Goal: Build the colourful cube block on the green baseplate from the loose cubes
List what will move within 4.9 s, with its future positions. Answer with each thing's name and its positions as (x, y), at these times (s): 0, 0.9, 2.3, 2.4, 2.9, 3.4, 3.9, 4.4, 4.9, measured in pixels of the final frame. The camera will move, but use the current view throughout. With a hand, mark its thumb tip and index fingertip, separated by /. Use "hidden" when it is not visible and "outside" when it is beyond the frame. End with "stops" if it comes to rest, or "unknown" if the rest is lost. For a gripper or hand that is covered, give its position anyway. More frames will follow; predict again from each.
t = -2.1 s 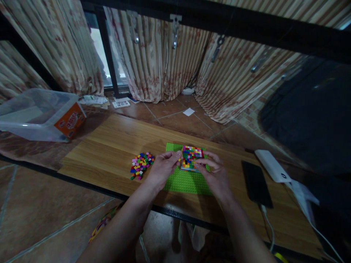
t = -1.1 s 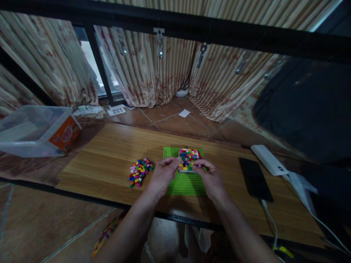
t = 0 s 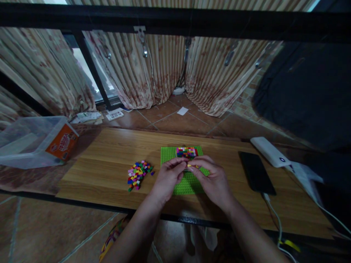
small yellow cube: (189, 165) (205, 160) (197, 164) hidden hidden hidden hidden hidden hidden
small magenta cube: hidden hidden hidden hidden (171, 170) (183, 168) (184, 168) (203, 157) (195, 165)
left hand: (191, 163)/(190, 162) (180, 158)/(180, 158) (176, 157)/(177, 156) (173, 155)/(175, 155) (167, 152)/(175, 152) (183, 161)/(183, 167) (184, 163)/(184, 170) (180, 161)/(181, 162) (184, 166)/(187, 166)
right hand: (190, 168)/(187, 166) (206, 161)/(205, 160) (199, 164)/(200, 163) (204, 160)/(205, 160) (177, 176)/(176, 172) (184, 169)/(180, 166) (186, 168)/(185, 166) (204, 159)/(202, 157) (195, 168)/(195, 166)

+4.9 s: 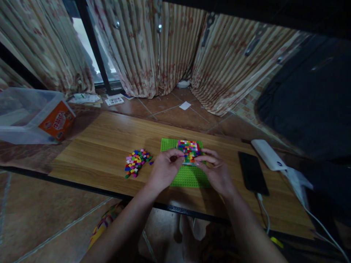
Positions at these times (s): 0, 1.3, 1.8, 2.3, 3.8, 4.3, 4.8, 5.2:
small magenta cube: (196, 159) (207, 153) (204, 155) (199, 154) hidden hidden hidden hidden
small orange cube: hidden hidden hidden hidden hidden hidden (148, 168) (177, 158)
left hand: (185, 159)/(188, 159) (192, 162)/(195, 163) (193, 161)/(195, 161) (192, 160)/(194, 156) (172, 155)/(180, 142) (134, 144)/(133, 134) (126, 142)/(124, 133) (138, 145)/(137, 135)
right hand: (195, 162)/(195, 160) (210, 152)/(209, 155) (205, 155)/(204, 157) (198, 157)/(199, 156) (201, 154)/(201, 151) (152, 167)/(150, 164) (150, 169)/(147, 170) (180, 161)/(176, 161)

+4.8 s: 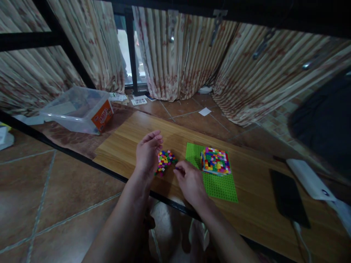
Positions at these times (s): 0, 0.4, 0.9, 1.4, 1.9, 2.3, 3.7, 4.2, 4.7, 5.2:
small orange cube: (175, 169) (207, 164) (217, 167) (218, 167) (218, 167) (218, 169) hidden hidden hidden hidden
left hand: (162, 141)/(160, 133) (172, 145)/(171, 136) (179, 147)/(178, 138) (180, 147)/(179, 138) (181, 147)/(180, 138) (185, 148)/(183, 140) (218, 188)/(205, 163) (144, 140)/(145, 136) (147, 141)/(147, 139) (150, 150)/(156, 148)
right hand: (177, 170)/(174, 170) (211, 168)/(206, 166) (220, 170)/(217, 170) stops

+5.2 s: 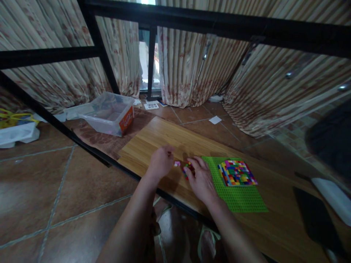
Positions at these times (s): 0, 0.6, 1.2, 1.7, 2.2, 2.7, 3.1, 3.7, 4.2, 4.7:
pile of loose colourful cubes: (188, 169) (207, 168) stops
small light pink cube: (177, 164) (180, 162) (203, 161) (211, 163) (217, 163) (254, 168) (241, 173) stops
left hand: (172, 155)/(177, 154) (179, 162)/(181, 163) (207, 165)/(207, 165) (214, 166)/(212, 168) (215, 164)/(216, 166) (220, 167)/(218, 168) (227, 170)/(224, 172) stops
right hand: (186, 167)/(186, 160) (205, 163)/(203, 158) (206, 163)/(200, 159) (213, 164)/(207, 161) (223, 163)/(215, 161) (260, 171)/(253, 170) (244, 175)/(239, 175) (242, 173)/(242, 175) stops

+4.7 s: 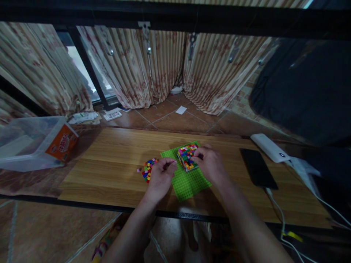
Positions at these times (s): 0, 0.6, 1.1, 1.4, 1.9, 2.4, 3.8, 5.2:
left hand: (178, 163)/(178, 165) (185, 160)/(183, 169) (186, 160)/(185, 170) (181, 158)/(185, 164) (182, 159)/(184, 164) (181, 160)/(182, 164) (172, 154)/(180, 161) (178, 163)/(179, 162)
right hand: (193, 158)/(194, 160) (195, 156)/(190, 156) (187, 162)/(183, 164) (201, 154)/(199, 155) (193, 158)/(192, 161) (192, 158)/(193, 161) (177, 168)/(174, 171) (193, 158)/(197, 160)

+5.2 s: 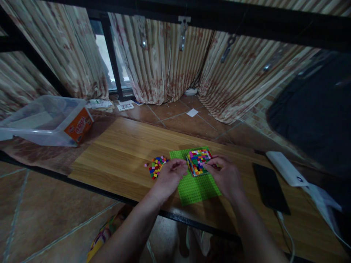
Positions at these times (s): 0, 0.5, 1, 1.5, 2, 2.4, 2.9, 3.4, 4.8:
small lime green cube: hidden hidden hidden hidden hidden hidden hidden (164, 161) (204, 169)
left hand: (189, 166)/(189, 165) (171, 154)/(170, 152) (148, 172)/(151, 166) (155, 180)/(160, 169) (147, 168)/(154, 169) (149, 168)/(155, 166) (148, 166)/(154, 165) (164, 162)/(166, 160) (203, 187)/(210, 173)
right hand: (204, 163)/(207, 166) (216, 159)/(215, 161) (175, 174)/(169, 170) (165, 168)/(162, 164) (166, 167)/(162, 165) (171, 168)/(169, 165) (167, 171)/(163, 167) (168, 165)/(164, 161) (208, 169)/(205, 168)

